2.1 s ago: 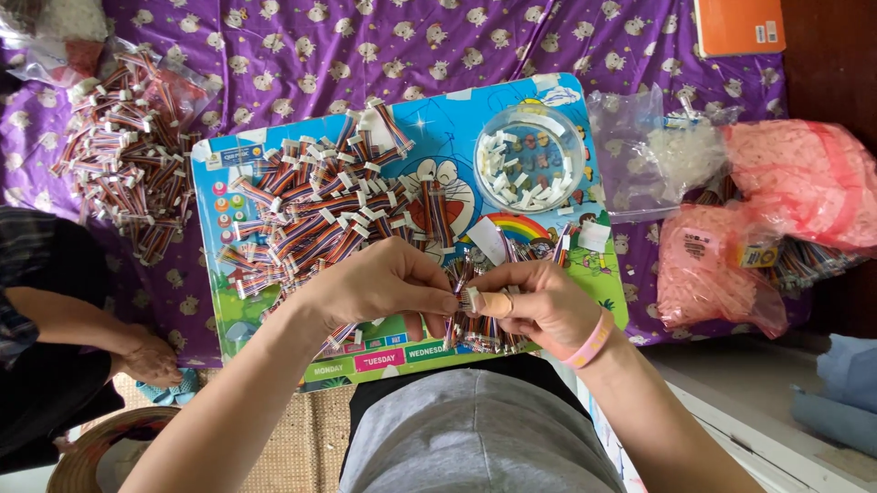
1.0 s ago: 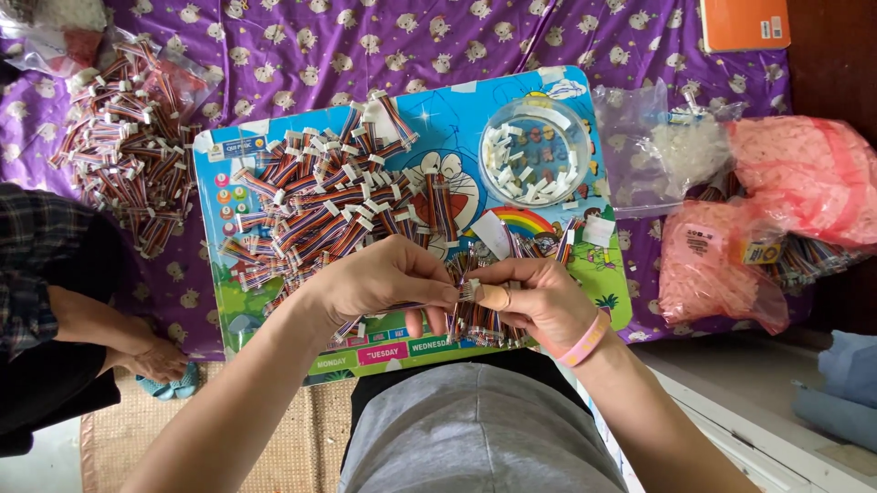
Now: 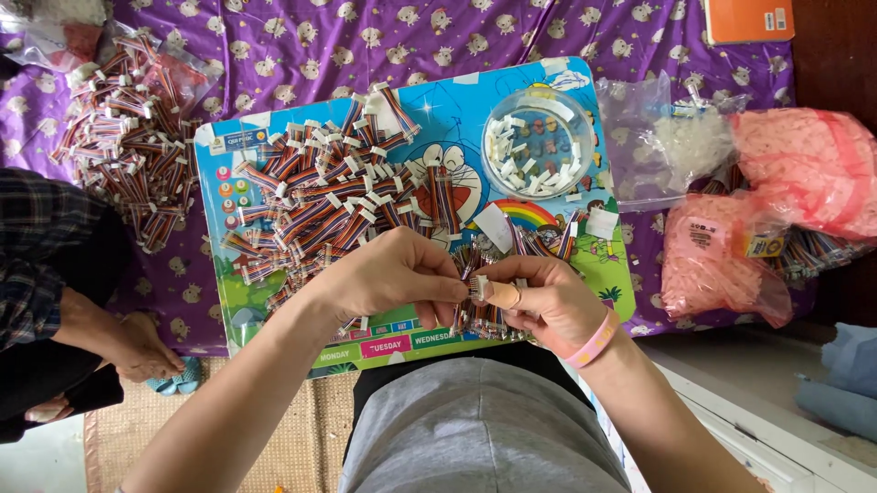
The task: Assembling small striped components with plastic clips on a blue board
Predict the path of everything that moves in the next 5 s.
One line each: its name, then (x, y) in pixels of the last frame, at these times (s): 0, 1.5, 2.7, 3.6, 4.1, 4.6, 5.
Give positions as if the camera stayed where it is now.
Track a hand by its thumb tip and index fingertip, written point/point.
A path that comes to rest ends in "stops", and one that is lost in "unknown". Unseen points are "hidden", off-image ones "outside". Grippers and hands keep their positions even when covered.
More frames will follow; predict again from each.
striped ribbon cable: (414, 300) (442, 288) (438, 285) (440, 274) hidden hidden hidden
striped ribbon cable: hidden hidden hidden hidden hidden (484, 282) (487, 257)
small white plastic connector: (480, 288) (477, 277) (472, 277) (468, 268) hidden hidden hidden
left hand: (467, 294)/(467, 303) (470, 283)/(468, 301) (462, 277)/(459, 296) (457, 271)/(453, 293) (470, 295)/(450, 297) (486, 260)/(477, 277) (490, 252)/(487, 280)
right hand: (486, 292)/(479, 278) (481, 281)/(480, 272) (473, 287)/(469, 274) (471, 276)/(470, 266) (503, 249)/(499, 256) (479, 298)/(484, 316) (488, 288)/(483, 289)

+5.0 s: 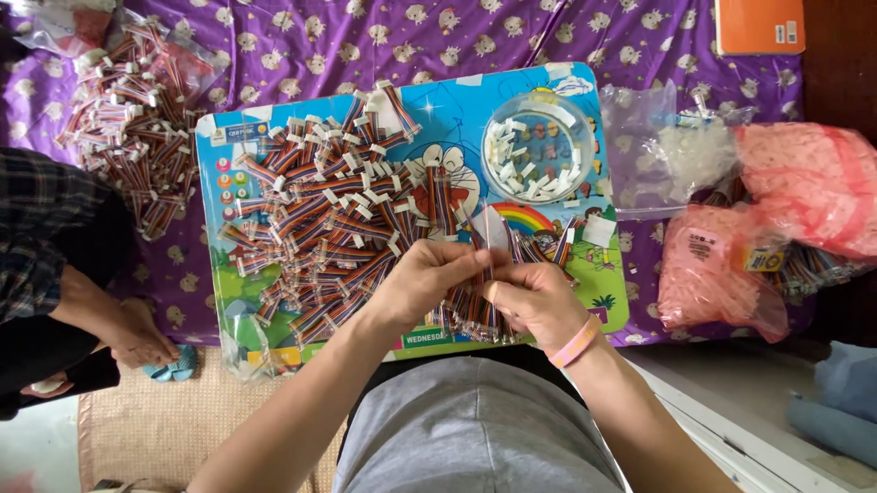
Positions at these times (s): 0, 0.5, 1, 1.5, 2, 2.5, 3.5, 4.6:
striped ribbon cable: (482, 260) (477, 251) (477, 267) (470, 275) (455, 269) (458, 295) (412, 300) (415, 292)
small white plastic connector: hidden hidden hidden hidden (491, 251) (487, 281) (481, 277) (479, 277)
left hand: (485, 255)/(481, 284) (478, 253)/(481, 273) (496, 255)/(502, 270) (495, 268)/(499, 288) (460, 252)/(469, 269) (480, 293)/(487, 307) (459, 292)/(462, 301) (460, 286)/(463, 292)
right hand: (482, 291)/(477, 292) (479, 298)/(479, 300) (483, 244)/(473, 238) (476, 242)/(471, 239) (501, 254)/(484, 234) (492, 292)/(478, 273) (496, 284)/(482, 268) (489, 282)/(476, 268)

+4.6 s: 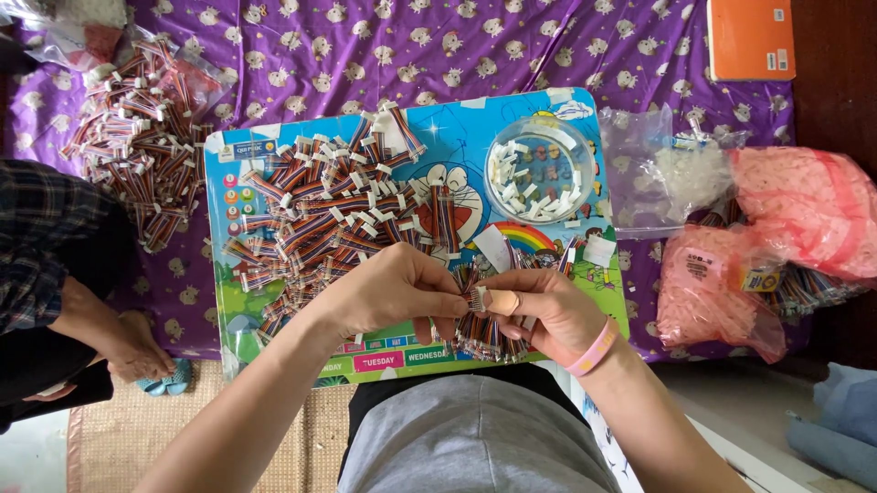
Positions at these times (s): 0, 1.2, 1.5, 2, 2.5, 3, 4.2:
striped ribbon cable: (418, 312) (428, 304) (429, 304) (433, 302) (398, 286) (361, 270) (361, 270)
striped ribbon cable: hidden hidden hidden hidden hidden (482, 305) (459, 343)
small white plastic connector: (481, 297) (480, 293) (475, 293) (464, 293) (414, 267) (363, 241) (363, 241)
left hand: (464, 308)/(467, 313) (469, 298)/(468, 312) (465, 294)/(468, 318) (455, 296)/(456, 311) (435, 273)/(420, 263) (474, 314)/(465, 327) (494, 331)/(492, 350)
right hand: (492, 303)/(479, 289) (484, 299)/(482, 288) (476, 296)/(476, 286) (460, 294)/(462, 287) (512, 243)/(516, 267) (484, 320)/(509, 349) (484, 294)/(476, 296)

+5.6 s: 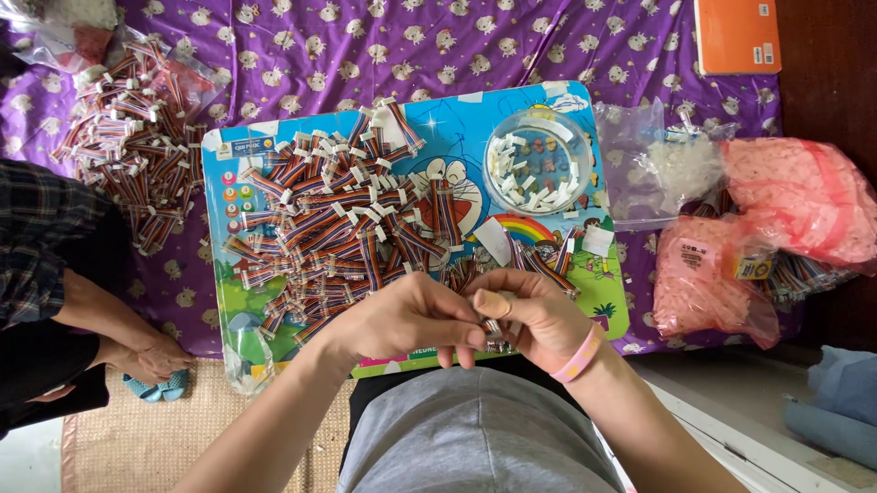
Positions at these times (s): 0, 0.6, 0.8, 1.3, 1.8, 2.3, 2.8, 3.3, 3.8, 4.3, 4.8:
striped ribbon cable: (459, 326) (415, 323) (415, 318) (419, 309) (422, 306) (423, 307) (425, 305) (426, 299) (436, 295) (438, 293) (456, 280)
small white plastic connector: hidden (486, 297) (486, 296) (485, 294) (485, 294) (483, 294) (480, 292) (481, 285) (484, 284) (487, 279) (493, 279)
left hand: (483, 338)/(484, 351) (470, 315)/(475, 324) (472, 311)/(474, 322) (470, 309)/(470, 314) (471, 303)/(474, 306) (472, 307)/(476, 310) (472, 299)/(472, 306) (469, 291)/(472, 306) (463, 271)/(464, 299) (473, 284)/(469, 308) (481, 276)/(485, 292)
right hand: (482, 300)/(470, 292) (500, 306)/(483, 291) (501, 305)/(485, 287) (493, 301)/(483, 286) (486, 297)/(481, 286) (491, 300)/(483, 292) (481, 294)/(482, 286) (481, 286)/(480, 278) (487, 287)/(480, 276) (481, 281)/(480, 271) (486, 284)/(487, 273)

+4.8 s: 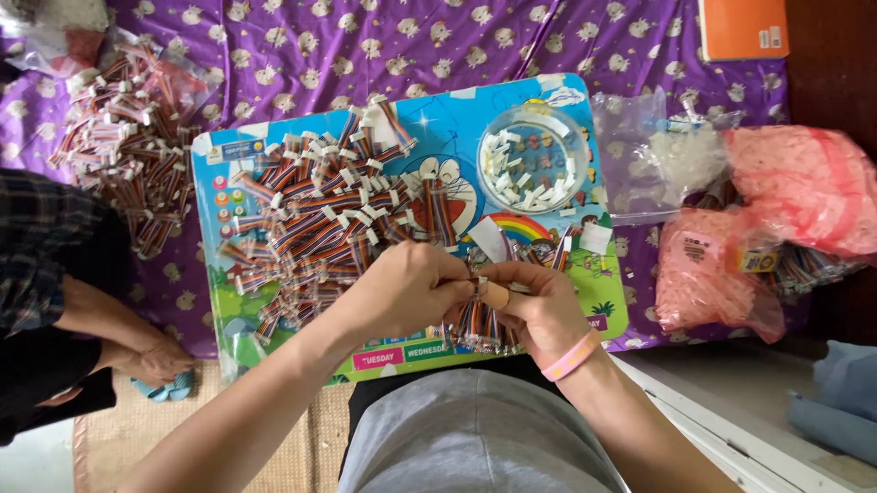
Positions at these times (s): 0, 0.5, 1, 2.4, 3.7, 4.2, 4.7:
striped ribbon cable: (441, 288) (416, 170) stops
striped ribbon cable: hidden hidden (486, 287) (460, 312) (422, 328) (422, 322) (414, 320)
small white plastic connector: (481, 285) (418, 143) stops
left hand: (468, 282)/(473, 298) (451, 303)/(434, 302) (476, 294)/(474, 302) (483, 306)/(489, 322) (472, 317)/(476, 327) (469, 318)/(472, 329) (466, 316)/(473, 322)
right hand: (475, 289)/(476, 277) (526, 261)/(515, 265) (476, 314)/(466, 316) (505, 279)/(492, 257) (498, 296)/(483, 288) (502, 304)/(486, 292) (495, 314)/(481, 298)

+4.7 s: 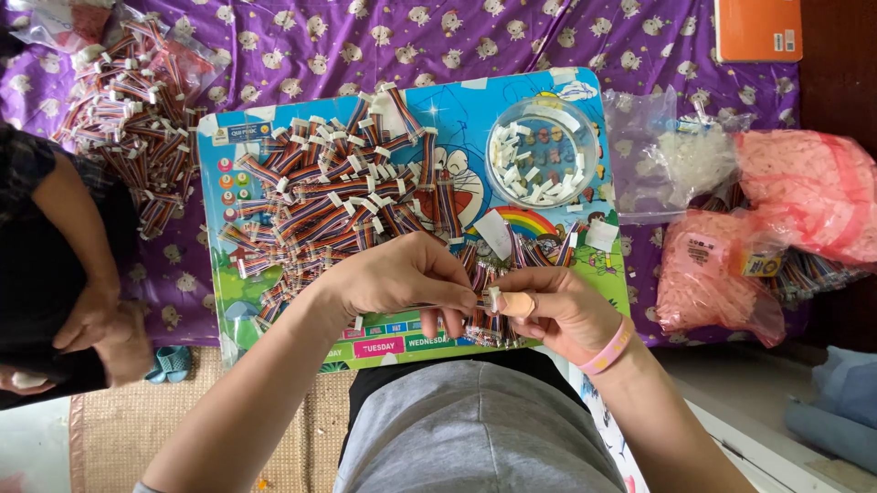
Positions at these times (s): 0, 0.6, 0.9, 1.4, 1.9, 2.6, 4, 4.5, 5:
striped ribbon cable: (422, 308) (420, 310) (423, 309) (427, 309) (448, 296) (447, 294) (445, 197) stops
striped ribbon cable: hidden hidden hidden hidden hidden hidden hidden (476, 279) (482, 261)
small white plastic connector: (493, 297) (488, 300) (488, 298) (481, 302) (492, 283) (491, 282) hidden (449, 161) (449, 161)
left hand: (476, 306)/(482, 312) (472, 313)/(480, 313) (473, 312)/(479, 314) (468, 302)/(472, 312) (472, 272)/(476, 298) (470, 290)/(475, 308) (456, 212)/(451, 189) (487, 293)/(460, 301) (515, 275)/(515, 302)
right hand: (504, 306)/(490, 289) (496, 307)/(484, 290) (494, 304)/(486, 291) (482, 300)/(478, 294) (497, 289)/(491, 277) (495, 289)/(490, 275) (520, 251)/(513, 255) (462, 311)/(464, 314) (497, 296)/(484, 295)

